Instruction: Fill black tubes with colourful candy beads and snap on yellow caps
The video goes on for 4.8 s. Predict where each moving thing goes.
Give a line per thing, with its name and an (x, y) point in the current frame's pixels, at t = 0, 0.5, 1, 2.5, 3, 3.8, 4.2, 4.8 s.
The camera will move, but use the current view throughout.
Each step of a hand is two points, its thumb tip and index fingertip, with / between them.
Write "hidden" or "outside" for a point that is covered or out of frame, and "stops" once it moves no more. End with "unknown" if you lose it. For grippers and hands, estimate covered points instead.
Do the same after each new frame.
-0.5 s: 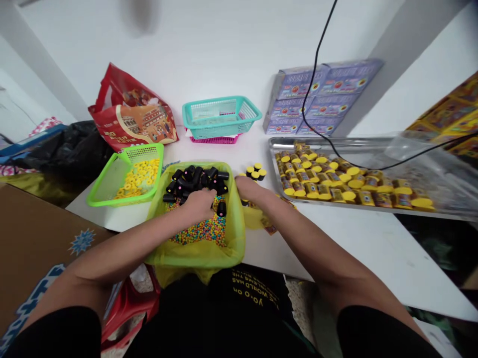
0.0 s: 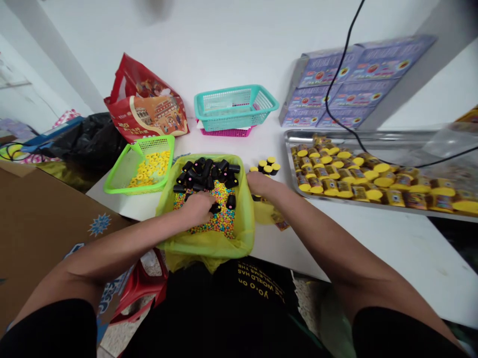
black tube: (214, 208) (213, 210) (210, 212) (214, 218) (216, 221) (221, 218) (224, 219) (225, 226)
left hand: (211, 212)/(214, 206) (211, 224)/(215, 222) (211, 218)/(210, 213) (224, 221)/(220, 219) (216, 207)/(213, 218) (220, 207)/(216, 215) (223, 211)/(219, 218) (220, 215)/(220, 213)
right hand: (243, 190)/(244, 190) (248, 192)/(246, 191) (246, 194)/(245, 192) (214, 205)/(219, 214) (213, 203)/(216, 208) (225, 212)/(221, 207) (223, 212)/(224, 211) (229, 214)/(227, 212)

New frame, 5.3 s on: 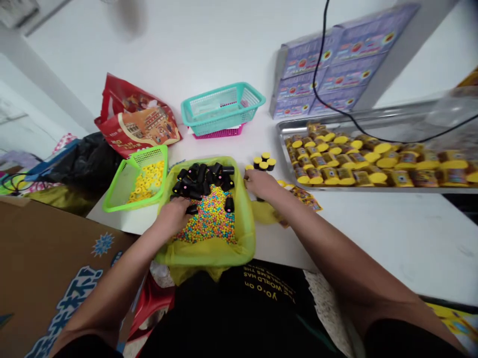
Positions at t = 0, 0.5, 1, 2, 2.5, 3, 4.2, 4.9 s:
black tube: (249, 174) (250, 185) stops
black tube: (191, 209) (208, 220) (211, 217) (200, 224) (207, 222) (203, 227) (209, 229) (205, 225)
yellow cap: (249, 168) (250, 182) stops
yellow cap: hidden hidden hidden (279, 181) (251, 205) (210, 223) (210, 220) (206, 216)
left hand: (189, 213)/(192, 209) (203, 223)/(205, 223) (216, 225)/(209, 221) (198, 228)/(202, 226) (211, 229)/(207, 224) (210, 231)/(205, 228) (201, 215)/(205, 226) (198, 217)/(203, 227)
right hand: (246, 181)/(245, 180) (263, 174)/(260, 174) (272, 187)/(269, 183) (277, 188)/(279, 188) (250, 213)/(252, 212) (203, 220)/(217, 226) (203, 214)/(208, 216) (199, 221)/(200, 216)

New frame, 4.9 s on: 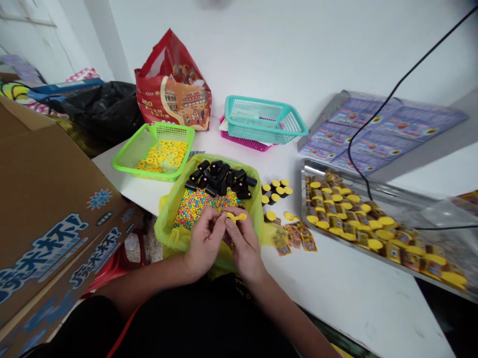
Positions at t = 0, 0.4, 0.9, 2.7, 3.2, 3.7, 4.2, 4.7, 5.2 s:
black tube: (227, 224) (225, 225) (227, 225) (278, 205) stops
black tube: hidden hidden hidden hidden (221, 221) (228, 225) (230, 228) (225, 224) (222, 222)
yellow cap: (231, 216) (227, 218) (228, 219) (280, 202) stops
yellow cap: (290, 216) (290, 216) (290, 216) hidden (291, 213) (247, 216) (245, 221) (233, 218) (233, 220)
left hand: (229, 215)/(224, 224) (226, 210)/(222, 220) (230, 213)/(222, 225) (201, 220)/(207, 222) (220, 229)/(222, 222) (226, 235)/(230, 223) (235, 240)/(233, 222) (234, 229)/(230, 221) (232, 226)/(233, 219)
right hand: (227, 219)/(223, 212) (239, 217)/(228, 212) (227, 216)/(230, 217) (280, 218)/(284, 212) (293, 208)/(290, 205) (251, 216)/(252, 210) (246, 227)/(253, 221) (237, 223)/(235, 224) (233, 216)/(230, 217)

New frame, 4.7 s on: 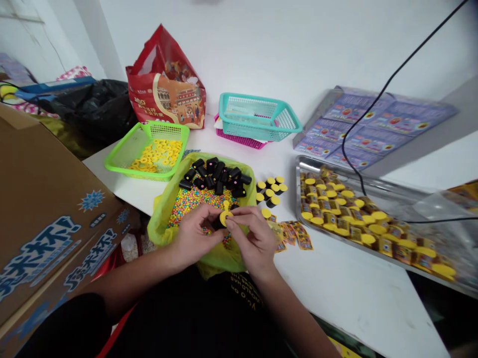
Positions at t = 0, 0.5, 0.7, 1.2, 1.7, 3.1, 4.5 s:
yellow cap: (226, 217) (225, 219) (226, 218) (225, 222) (221, 221) (224, 213) (216, 223)
left hand: (227, 228)/(223, 220) (226, 225)/(226, 218) (227, 227)/(223, 214) (222, 215)/(223, 221) (221, 212)/(221, 218) (227, 225)/(216, 226) (216, 213)/(211, 225)
right hand: (230, 221)/(227, 223) (225, 215)/(223, 216) (225, 213)/(228, 213) (224, 213)/(227, 218) (223, 211)/(224, 215) (219, 214)/(220, 218) (215, 213)/(214, 213)

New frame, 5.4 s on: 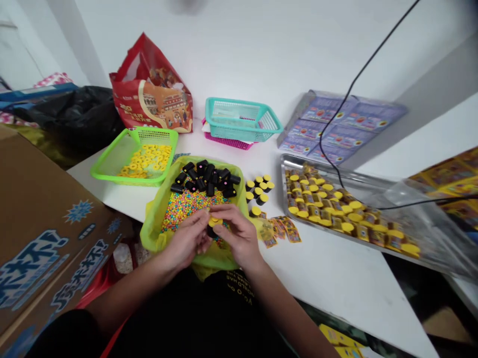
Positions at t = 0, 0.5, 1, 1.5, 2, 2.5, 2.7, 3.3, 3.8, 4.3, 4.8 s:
green plastic basket: (137, 156) (137, 156) (137, 156) (137, 156) (143, 152) (128, 136) (116, 114) (214, 118) (256, 135) (249, 138) (318, 137)
pile of yellow caps: (146, 161) (146, 161) (146, 161) (146, 161) (149, 154) (128, 142) (119, 128) (204, 149) (229, 165) (222, 168) (254, 173)
black tube: (212, 230) (211, 228) (269, 202) (263, 205) stops
yellow cap: (215, 221) (212, 222) (270, 199) (266, 202) stops
left hand: (211, 211)/(210, 221) (213, 212)/(211, 223) (183, 196)/(184, 194) (158, 171)/(146, 158) (140, 149)/(119, 138) (94, 157)/(91, 156) (85, 149)/(83, 150) (167, 145)/(161, 141) (198, 151)/(191, 144) (196, 155)/(190, 149) (229, 163)/(222, 155)
right hand: (213, 226)/(211, 218) (207, 231)/(203, 221) (265, 203)/(267, 200) (263, 206)/(266, 209) (266, 213)/(270, 216) (260, 211)/(264, 214) (258, 209)/(263, 212) (214, 146)/(232, 131) (231, 181)/(238, 158) (231, 179)/(235, 164) (261, 189)/(265, 176)

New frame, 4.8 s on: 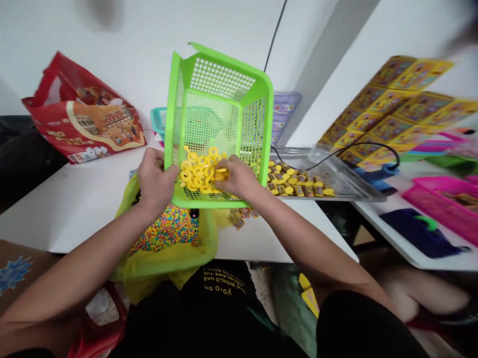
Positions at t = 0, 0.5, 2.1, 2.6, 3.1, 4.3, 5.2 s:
green plastic basket: (217, 129) (260, 144) (149, 94) (97, 177) (83, 185) stops
pile of yellow caps: (202, 170) (232, 185) (247, 217) stops
black tube: (194, 213) (194, 213) (194, 213) (194, 213) (194, 213) (184, 220) (187, 232)
left hand: (175, 167)/(165, 161) (209, 180)/(206, 174) (126, 159)/(108, 154) (64, 205)/(51, 207) (49, 197)/(26, 208) (168, 234)/(163, 236) (193, 237)/(190, 234)
right hand: (215, 182)/(215, 169) (237, 201)/(238, 193) (284, 212)/(281, 209) unknown

